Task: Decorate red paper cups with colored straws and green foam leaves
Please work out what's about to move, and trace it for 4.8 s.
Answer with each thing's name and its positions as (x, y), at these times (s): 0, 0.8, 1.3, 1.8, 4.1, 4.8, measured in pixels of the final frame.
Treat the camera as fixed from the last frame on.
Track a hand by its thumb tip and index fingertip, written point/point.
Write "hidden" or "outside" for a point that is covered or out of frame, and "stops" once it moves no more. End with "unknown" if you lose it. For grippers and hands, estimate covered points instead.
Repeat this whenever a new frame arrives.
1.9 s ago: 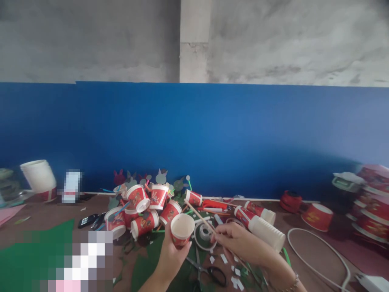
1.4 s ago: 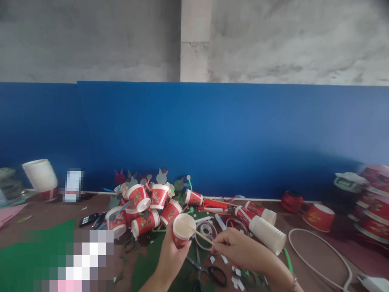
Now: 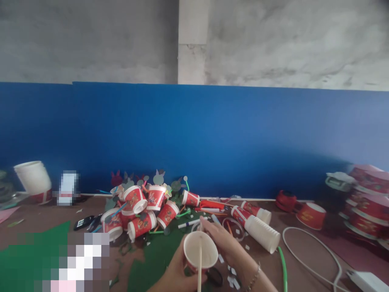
red paper cup: (200, 251) (185, 244) (188, 252) (190, 259) (183, 234) (183, 233)
wooden chopstick: (200, 261) (223, 217) (212, 229) (200, 244) (200, 237) (200, 235)
left hand: (205, 277)/(200, 240) (193, 251)/(185, 227) (195, 260)/(186, 232) (196, 255)/(193, 241) (187, 245)/(180, 224) (188, 243)/(179, 222)
right hand: (200, 215)/(201, 236) (244, 197)/(240, 209) (225, 202)/(223, 217) (210, 209)/(210, 226) (195, 247)/(199, 240) (194, 246)/(196, 239)

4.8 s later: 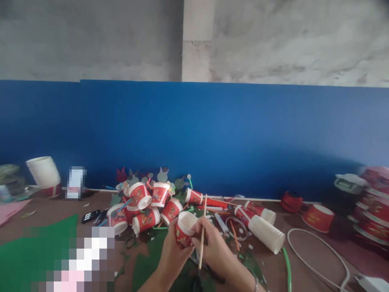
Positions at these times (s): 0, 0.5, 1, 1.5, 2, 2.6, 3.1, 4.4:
red paper cup: (186, 230) (186, 230) (186, 230) (193, 238) (195, 243) (189, 235) (181, 227) (176, 226)
wooden chopstick: (203, 232) (202, 232) (202, 233) (216, 218) (210, 223) (214, 219) (215, 238) hidden
left hand: (192, 240)/(182, 219) (191, 242)/(182, 219) (193, 243)/(184, 220) (202, 258)/(192, 222) (204, 267)/(197, 229) (197, 248)/(188, 225) (189, 233)/(181, 218) (184, 226)/(177, 219)
right hand: (198, 242)/(200, 235) (197, 244)/(198, 237) (199, 245)/(198, 238) (204, 224)/(210, 221) (202, 232)/(205, 228) (203, 221)/(206, 223) (202, 222)/(193, 218) unknown

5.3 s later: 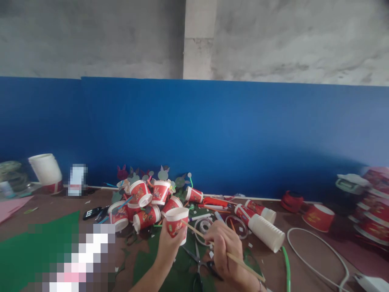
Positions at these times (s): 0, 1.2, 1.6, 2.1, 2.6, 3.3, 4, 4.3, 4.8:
red paper cup: (177, 224) (177, 221) (176, 222) (179, 224) (182, 228) (185, 230) (183, 227) (191, 233) (197, 237)
wooden chopstick: (222, 251) (220, 251) (220, 259) (224, 258) (209, 261) (210, 262) (203, 252) (201, 250) (195, 240)
left hand: (185, 226)/(177, 218) (186, 228)/(176, 215) (184, 227)/(176, 215) (187, 231)/(178, 216) (190, 237)/(181, 218) (192, 239)/(185, 224) (195, 240)/(186, 222) (205, 255)/(196, 226) (207, 260)/(193, 220)
right hand: (217, 235)/(207, 245) (205, 227)/(220, 258) (204, 246)/(221, 271) (196, 234)/(211, 256) (193, 236)/(208, 258) (191, 235)/(203, 259) (198, 251)/(208, 280) (202, 239)/(214, 274) (202, 215)/(201, 225)

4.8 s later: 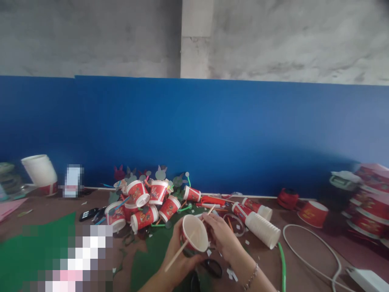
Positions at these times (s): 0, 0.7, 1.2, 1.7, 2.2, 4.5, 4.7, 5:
red paper cup: (194, 235) (182, 233) (176, 223) (175, 223) (177, 222) stops
wooden chopstick: (190, 238) (221, 228) (216, 230) stops
black-handled scissors: (201, 267) (201, 267) (190, 263) (202, 241) (195, 269) (209, 261) (203, 252) (207, 260)
left hand: (204, 258)/(190, 219) (194, 241)/(182, 222) (173, 215)/(183, 226) (172, 214)/(181, 225) (175, 217)/(181, 224) (182, 218)/(189, 224) stops
right hand: (199, 214)/(199, 224) (226, 204)/(228, 212) (207, 270)/(192, 249) (202, 249)/(194, 228) (189, 255)/(186, 256) (194, 238)/(185, 247) (192, 248)/(187, 247) (193, 240)/(185, 248)

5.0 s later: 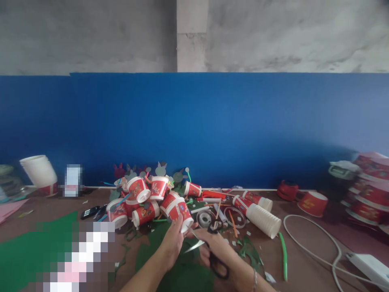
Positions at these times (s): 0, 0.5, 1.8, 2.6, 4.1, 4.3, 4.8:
black-handled scissors: (208, 243) (206, 243) (197, 252) (205, 245) (209, 244) stops
right hand: (195, 233)/(187, 241) (194, 235)/(188, 241) (201, 252)/(187, 232) (192, 232)/(185, 231) (195, 229)/(187, 229) stops

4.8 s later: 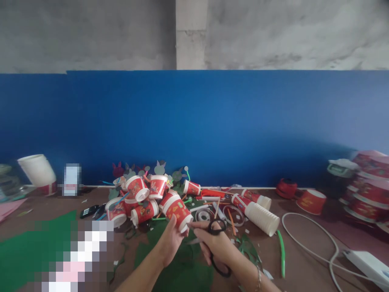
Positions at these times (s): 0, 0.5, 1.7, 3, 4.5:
red paper cup: (177, 213) (177, 214) (172, 209) (185, 224) (186, 227)
wooden chopstick: (216, 214) (216, 214) (216, 214) (216, 211) (201, 218)
black-handled scissors: (207, 239) (207, 240) (210, 236) (243, 234) (243, 234)
left hand: (175, 214)/(185, 220) (181, 217)/(184, 225) (180, 211)/(178, 220) (193, 228)/(186, 213) (194, 230)/(185, 217)
right hand: (194, 230)/(187, 227) (194, 230)/(187, 228) (215, 237)/(203, 228) (214, 215)/(208, 217) (198, 219)/(193, 225)

